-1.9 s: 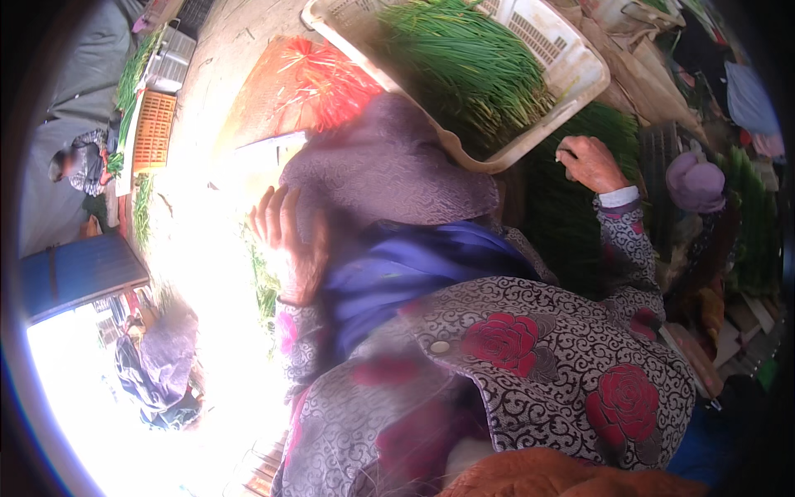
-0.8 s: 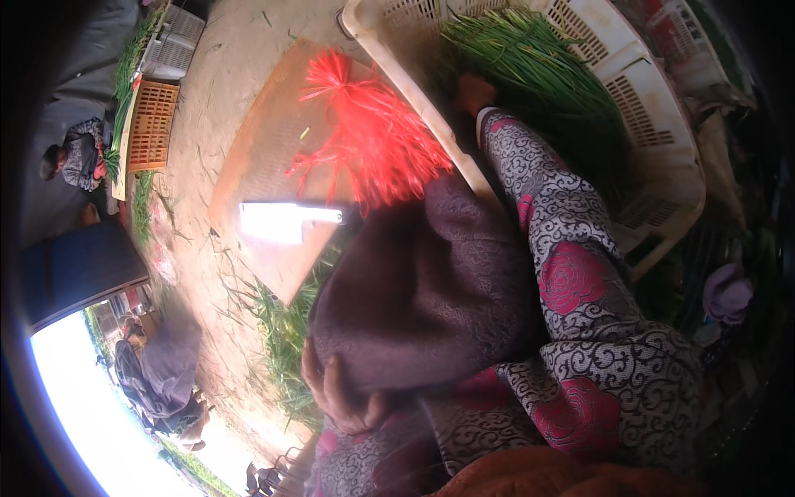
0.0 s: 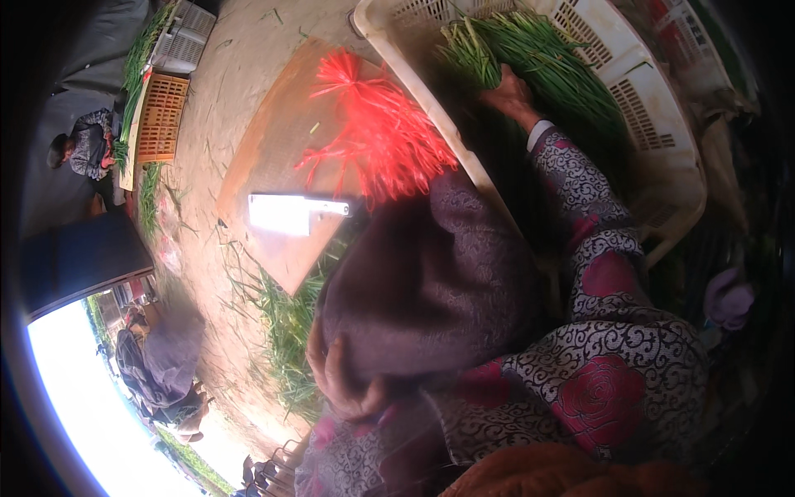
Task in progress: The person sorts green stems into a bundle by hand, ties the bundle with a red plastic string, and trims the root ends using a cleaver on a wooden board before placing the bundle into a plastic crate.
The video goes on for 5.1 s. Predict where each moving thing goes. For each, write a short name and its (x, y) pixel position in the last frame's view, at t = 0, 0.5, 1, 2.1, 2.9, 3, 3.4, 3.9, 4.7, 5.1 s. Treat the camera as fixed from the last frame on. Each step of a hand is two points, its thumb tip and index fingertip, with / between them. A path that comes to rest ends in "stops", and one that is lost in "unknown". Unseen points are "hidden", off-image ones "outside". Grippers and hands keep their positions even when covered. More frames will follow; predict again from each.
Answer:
bunch of green stems: (494, 84) (508, 80) (509, 107) (528, 108) (593, 133) (617, 130) (665, 102) (212, 368) (303, 387) (276, 404)
left hand: (391, 373)/(341, 332) (492, 73)/(494, 77) (520, 86)/(503, 66) (556, 104)/(522, 74) (553, 163)/(556, 123) (538, 162)/(534, 137) (494, 142)/(494, 107) (125, 450)/(88, 392) (326, 414)/(309, 374) (304, 399)/(295, 376)
right hand: (482, 94)/(498, 72) (514, 98)/(525, 69) (509, 141)/(526, 101) (518, 102)/(519, 58) (640, 84)/(634, 79) (692, 79)/(677, 64) unknown

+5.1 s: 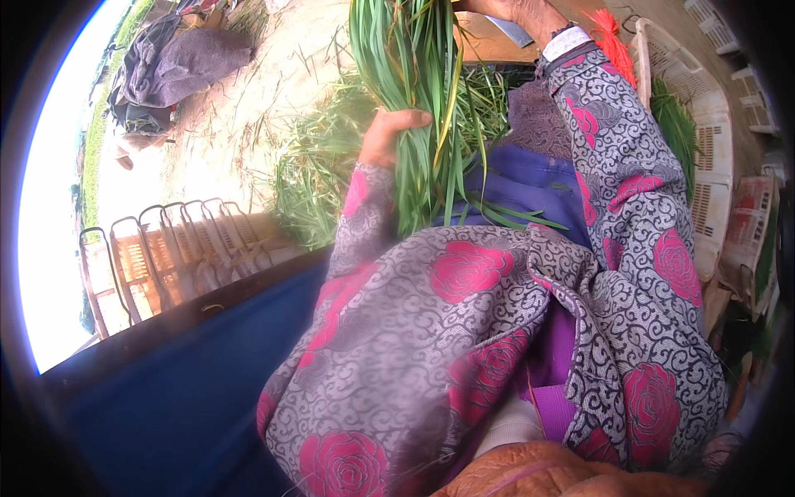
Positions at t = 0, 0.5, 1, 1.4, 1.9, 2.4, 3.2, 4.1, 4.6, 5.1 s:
bunch of green stems: (416, 87) (394, 77) (374, 71) (412, 73) (441, 82) (457, 83) (472, 83) (519, 102) (523, 106) (531, 108)
handful of loose stems and yellowed leaves: hidden hidden (480, 58) outside (539, 18) (540, 33) (550, 15) (623, 74) (617, 75) (687, 94)
left hand: (417, 118)/(423, 100) (410, 121)/(427, 106) (404, 142)/(411, 124) (422, 152)/(417, 116) (454, 159)/(452, 119) (469, 162)/(460, 107) (475, 157)/(474, 115) (494, 163)/(493, 119) stops
right hand: outside (422, 46)/(411, 34) (442, 40)/(434, 46) outside outside (496, 29)/(503, 37) (513, 18)/outside (600, 70)/(597, 76) (594, 82)/(592, 65) (689, 78)/(677, 71)

